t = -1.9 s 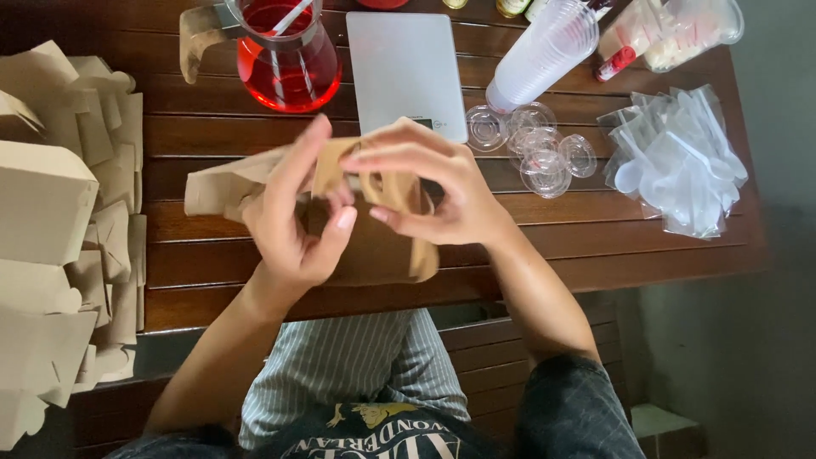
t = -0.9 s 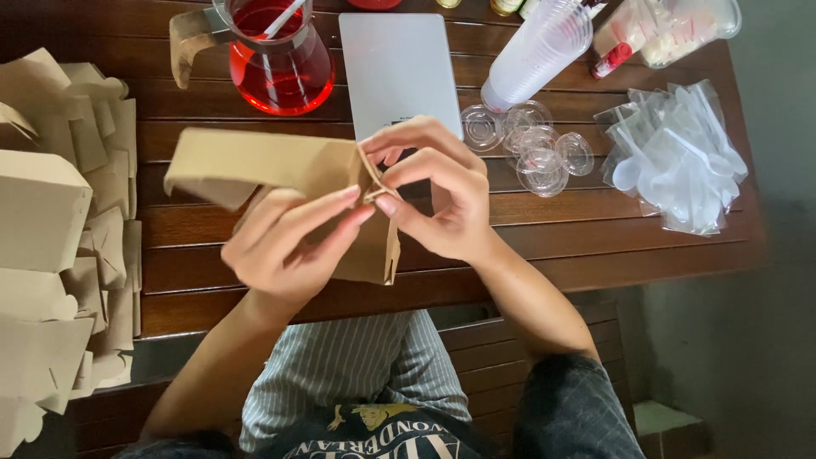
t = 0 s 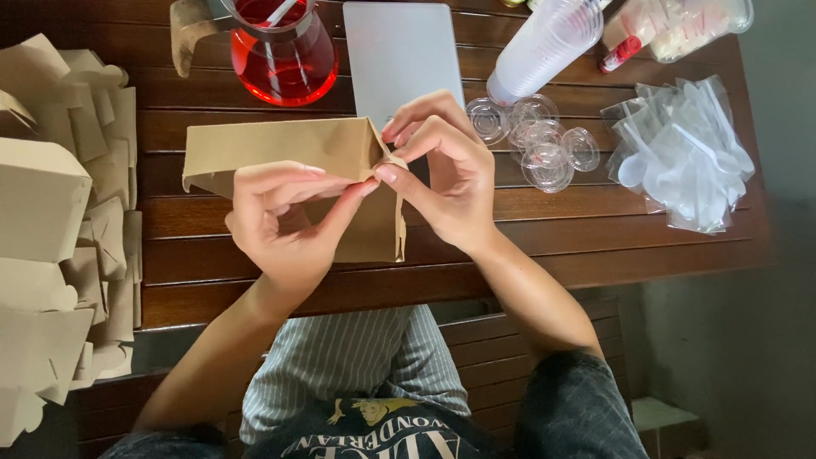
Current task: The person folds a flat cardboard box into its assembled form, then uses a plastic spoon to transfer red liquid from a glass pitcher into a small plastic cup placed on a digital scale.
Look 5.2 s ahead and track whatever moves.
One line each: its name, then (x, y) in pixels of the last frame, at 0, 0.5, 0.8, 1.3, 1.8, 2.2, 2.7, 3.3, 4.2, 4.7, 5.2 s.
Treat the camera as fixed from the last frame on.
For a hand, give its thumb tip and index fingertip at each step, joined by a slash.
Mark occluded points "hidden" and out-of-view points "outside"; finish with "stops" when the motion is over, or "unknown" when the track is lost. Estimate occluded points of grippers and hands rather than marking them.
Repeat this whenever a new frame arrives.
brown cardboard box: (306, 181) (305, 179) (303, 180) (304, 179) (387, 137) (387, 149) (404, 166) (426, 168) (413, 162) stops
left hand: (359, 182)/(305, 173) (370, 178)/(311, 180) (365, 186)/(312, 188) (371, 214)/(351, 184) (359, 198)/(365, 199) (324, 148)/(302, 122) (336, 163)/(324, 137) (346, 166)/(352, 158) (362, 158)/(350, 164) (347, 147)/(338, 154) (355, 151)/(345, 161)
right hand: (377, 167)/(390, 166) (376, 172)/(387, 164) (374, 171)/(386, 168) (373, 162)/(390, 158) (481, 72)/(492, 86) (469, 69)/(490, 80) (383, 149)/(372, 129) (420, 143)/(408, 159) (374, 165)/(385, 153) (369, 160)/(366, 160) (369, 168)/(371, 150)

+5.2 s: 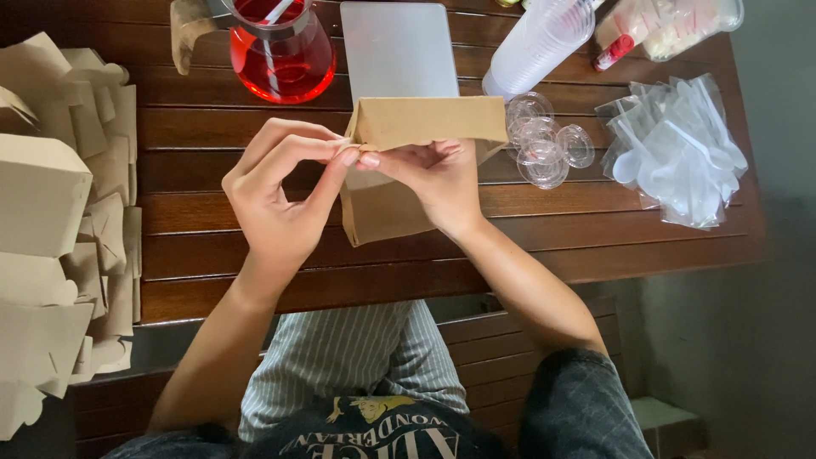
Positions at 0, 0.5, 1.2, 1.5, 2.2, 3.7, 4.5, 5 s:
brown cardboard box: (411, 159) (413, 154) (406, 148) (404, 151) (345, 173) (179, 136) (117, 121) (112, 132)
left hand: (353, 144)/(343, 154) (363, 152)/(350, 165) (371, 161)/(322, 130) (355, 149)/(327, 117) (252, 111)/(256, 71) (76, 171)/(66, 126) (47, 152)/(24, 157) (110, 203)/(103, 181)
right hand: (367, 163)/(370, 145) (378, 158)/(382, 149) (373, 160)/(373, 151) (369, 161)/(364, 157) (440, 136)/(455, 65) (452, 85)/(413, 89) (427, 98)/(405, 99) (443, 82)/(428, 80)

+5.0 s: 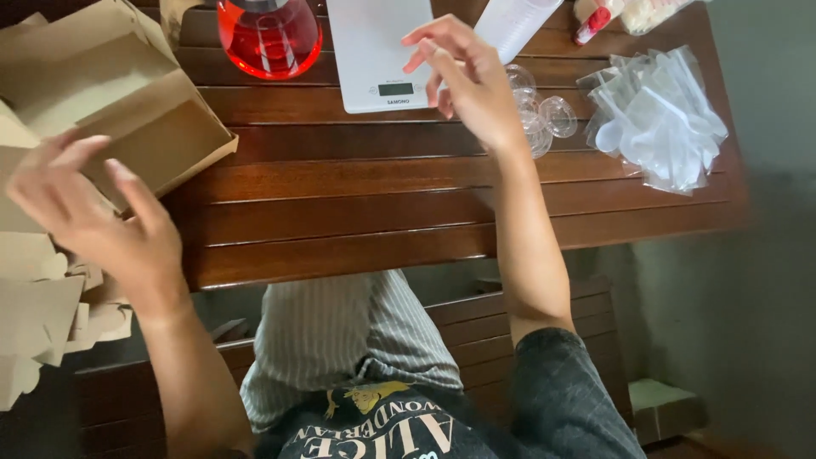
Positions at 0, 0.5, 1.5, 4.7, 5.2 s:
brown cardboard box: (112, 105) (112, 105) (93, 83) (157, 83) (157, 83)
left hand: (104, 166)/(97, 143) (173, 145)/(153, 152) (182, 152)/(163, 169) (345, 110)/(340, 98) (338, 108)/(338, 97)
right hand: (422, 44)/(408, 46) (422, 59)/(403, 56) (171, 49)/outside unknown

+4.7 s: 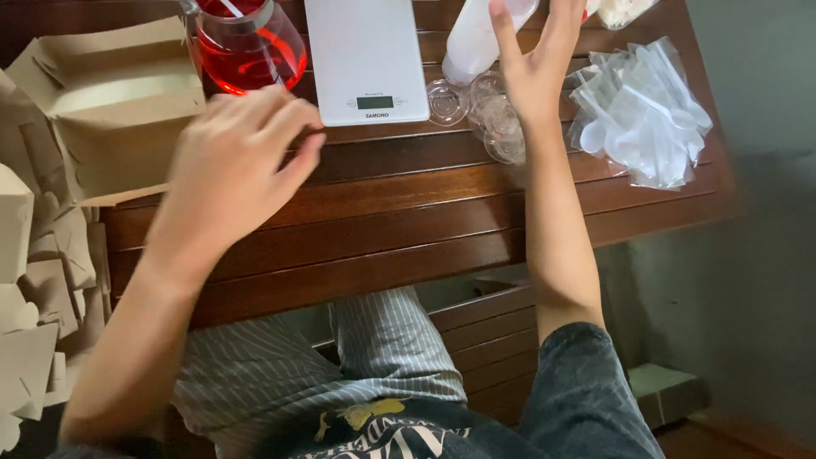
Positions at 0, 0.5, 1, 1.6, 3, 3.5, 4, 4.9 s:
white digital scale: (366, 56) (366, 56) (364, 59) (359, 96) (328, 220) stops
glass pitcher of red liquid: (250, 45) (250, 45) (250, 45) (250, 45) (250, 45) (266, 64) (282, 84) (290, 86)
left hand: (312, 136)/(306, 125) (307, 132)/(307, 120) (251, 89)/(251, 82) (230, 85)/(213, 60) (234, 93)/(222, 67) (232, 94)/(225, 73) (297, 225)/(227, 131) (278, 154)/(242, 146)

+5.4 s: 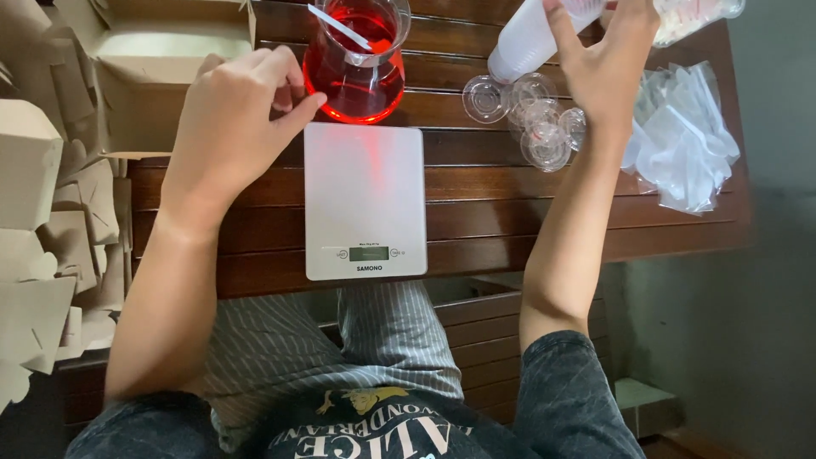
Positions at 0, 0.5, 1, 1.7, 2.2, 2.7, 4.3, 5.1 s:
white plastic spoon: (340, 28) (340, 28) (340, 28) (340, 28) (340, 28) (394, 34) (382, 26) hidden
small clear plastic cup: hidden hidden (365, 168) (363, 130) stops
left hand: (319, 102)/(293, 101) (315, 85)/(300, 87) (299, 72)/(293, 75) (307, 81)/(300, 82) (330, 95)/(313, 107) (330, 96)/(308, 113) (357, 170)/(328, 109) (351, 162)/(324, 116)
right hand: outside outside (357, 199)/(325, 131) (364, 162)/(336, 118) (329, 104)/(318, 33) (406, 19)/(388, 5) (414, 12)/(390, 32) unknown

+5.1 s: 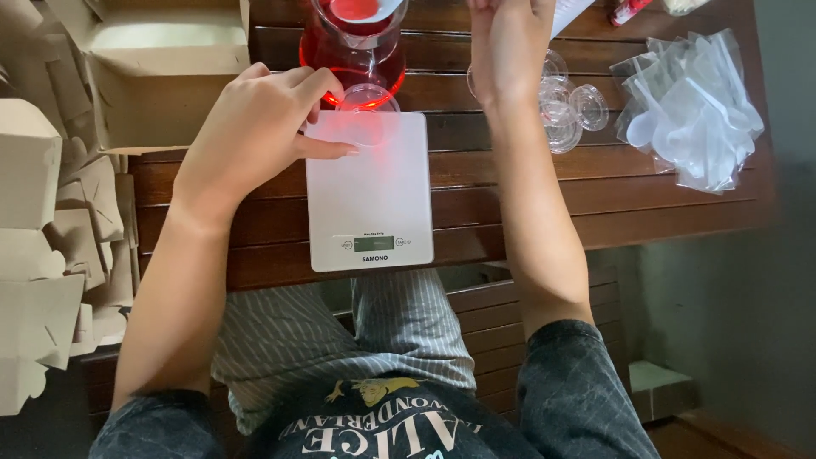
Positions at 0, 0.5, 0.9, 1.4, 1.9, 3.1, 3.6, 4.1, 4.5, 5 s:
white plastic spoon: hidden hidden hidden (406, 67) (409, 67) hidden (363, 12) (372, 21) outside outside
left hand: (354, 150)/(325, 104) (343, 148)/(318, 107) (346, 146)/(321, 105) (345, 146)/(322, 106) (338, 147)/(325, 111) (332, 142)/(326, 108) (326, 136)/(322, 108) stops

